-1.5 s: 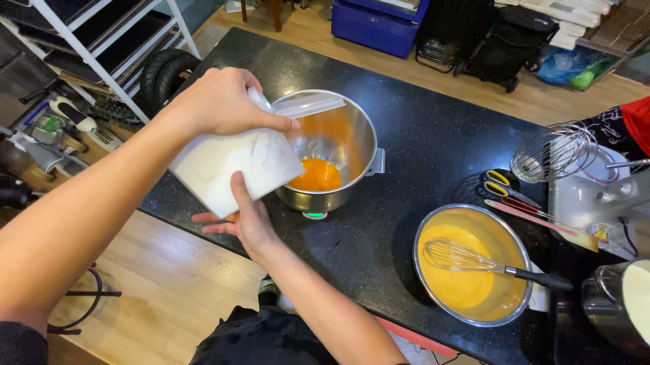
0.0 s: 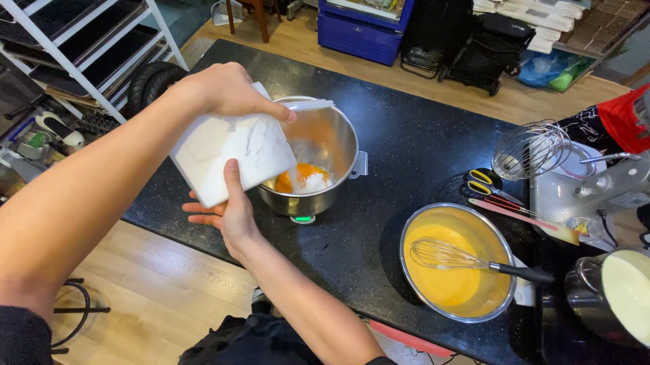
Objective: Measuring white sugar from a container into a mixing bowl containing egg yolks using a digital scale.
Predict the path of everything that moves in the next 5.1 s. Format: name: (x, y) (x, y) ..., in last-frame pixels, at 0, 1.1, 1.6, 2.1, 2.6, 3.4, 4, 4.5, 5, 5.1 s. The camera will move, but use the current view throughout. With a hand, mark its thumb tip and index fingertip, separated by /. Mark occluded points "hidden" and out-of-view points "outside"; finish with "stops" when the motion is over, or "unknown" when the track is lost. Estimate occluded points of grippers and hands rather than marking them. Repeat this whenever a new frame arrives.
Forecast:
left hand: (285, 123)/(245, 109) (283, 118)/(241, 106) (293, 123)/(244, 101) (291, 119)/(244, 97) (288, 116)/(243, 94) (283, 115)/(239, 97) (281, 114)/(238, 100) (287, 117)/(242, 98) stops
right hand: (238, 164)/(200, 178) (234, 161)/(215, 155) (245, 161)/(212, 157) (242, 158)/(210, 153) (241, 155)/(210, 153) (237, 156)/(213, 154) stops

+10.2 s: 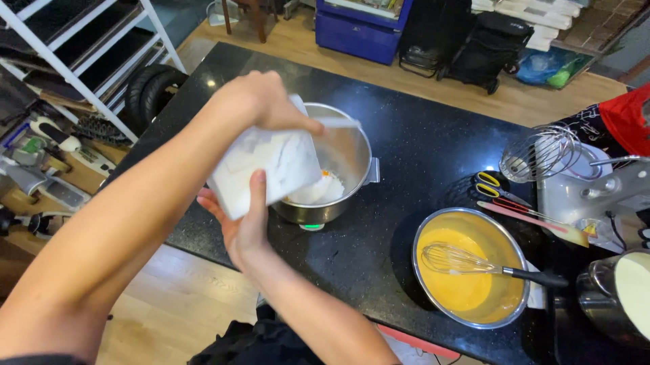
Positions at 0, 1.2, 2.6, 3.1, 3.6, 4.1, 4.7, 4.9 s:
left hand: (320, 134)/(269, 105) (314, 132)/(266, 108) (312, 133)/(264, 106) (308, 131)/(259, 103) (304, 131)/(259, 109) (303, 136)/(262, 118) stops
right hand: (266, 174)/(225, 168) (262, 174)/(226, 172) (260, 174)/(223, 168) (263, 173)/(228, 172) (250, 247)/(288, 215) (214, 238)/(274, 169) (218, 233)/(276, 163) (221, 234)/(275, 168)

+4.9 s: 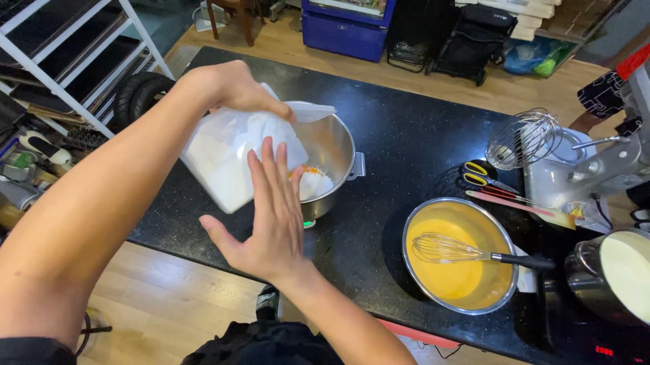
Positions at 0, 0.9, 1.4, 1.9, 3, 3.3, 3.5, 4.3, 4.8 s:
left hand: (286, 123)/(248, 111) (282, 127)/(238, 104) (282, 126)/(237, 102) (282, 127)/(237, 102) (283, 126)/(240, 111) (283, 127)/(245, 116) (282, 126)/(246, 118) (283, 125)/(243, 116) (280, 127)/(239, 115)
right hand: (206, 220)/(255, 152) (341, 118)/(350, 95) (338, 132)/(352, 107) (336, 132)/(345, 109) (236, 223)/(270, 166) (212, 230)/(260, 173) (200, 225)/(249, 157) (225, 248)/(228, 230) (239, 243)/(240, 239)

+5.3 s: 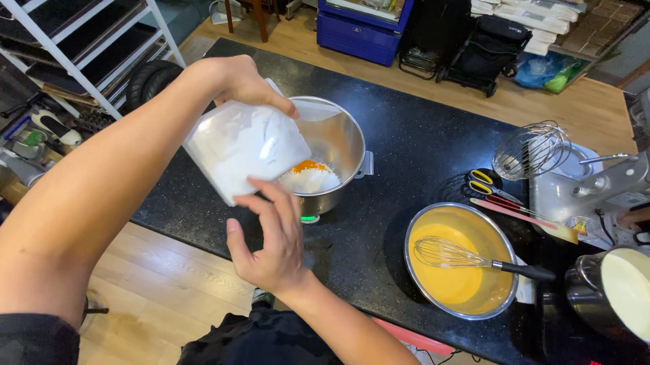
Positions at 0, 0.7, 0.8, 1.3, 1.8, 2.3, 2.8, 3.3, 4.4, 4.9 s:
translucent plastic sugar container with flip lid: (246, 144) (244, 143) (245, 143) (244, 143) (215, 163) (203, 195) (177, 220) (177, 215) (167, 208) (171, 211)
left hand: (289, 119)/(255, 111) (289, 118)/(259, 111) (288, 117)/(256, 110) (279, 116)/(248, 93) (234, 150)/(199, 100) (207, 203)/(163, 161) (165, 231)/(152, 190) (165, 238)/(164, 183) (171, 232)/(166, 177) (174, 235)/(168, 182)
right hand: (233, 224)/(240, 205) (204, 218)/(252, 148) (207, 217)/(251, 151) (343, 176)/(348, 170) (369, 156)/(372, 152) (364, 172)/(367, 169) (199, 261)/(239, 206) (172, 242)/(206, 199) (157, 238)/(192, 181) (157, 240)/(202, 193)

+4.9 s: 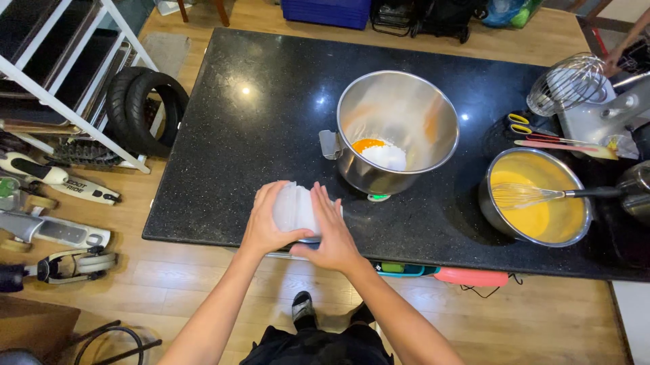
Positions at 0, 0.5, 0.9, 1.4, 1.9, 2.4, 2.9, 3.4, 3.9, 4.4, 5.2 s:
translucent plastic sugar container with flip lid: (299, 212) (320, 212) (330, 218) (413, 290) (451, 325) (387, 244) (384, 246) (381, 249) hidden hidden hidden
steel mixer bowl with side handles: (395, 132) (395, 132) (395, 132) (395, 132) (395, 132) (395, 132) (395, 132) (395, 132) (395, 132) (395, 132) (359, 141)
left hand: (309, 235)/(287, 185) (343, 241)/(331, 182) (366, 226)/(369, 196) (441, 311)/(445, 280) (464, 347)/(477, 312) (387, 263)/(377, 255) (378, 259)/(388, 233) (376, 258)/(387, 233) (381, 269)/(383, 248) (421, 295)/(419, 270) (313, 148)/(307, 159)
right hand: (296, 243)/(321, 189) (323, 236)/(341, 194) (335, 237)/(359, 200) (410, 308)/(432, 275) (446, 337)/(462, 326) (417, 288)/(438, 284) (420, 324)/(425, 322) (422, 297)/(425, 295) (432, 296)/(432, 295) (513, 293)/(521, 284) (426, 141)/(409, 146)

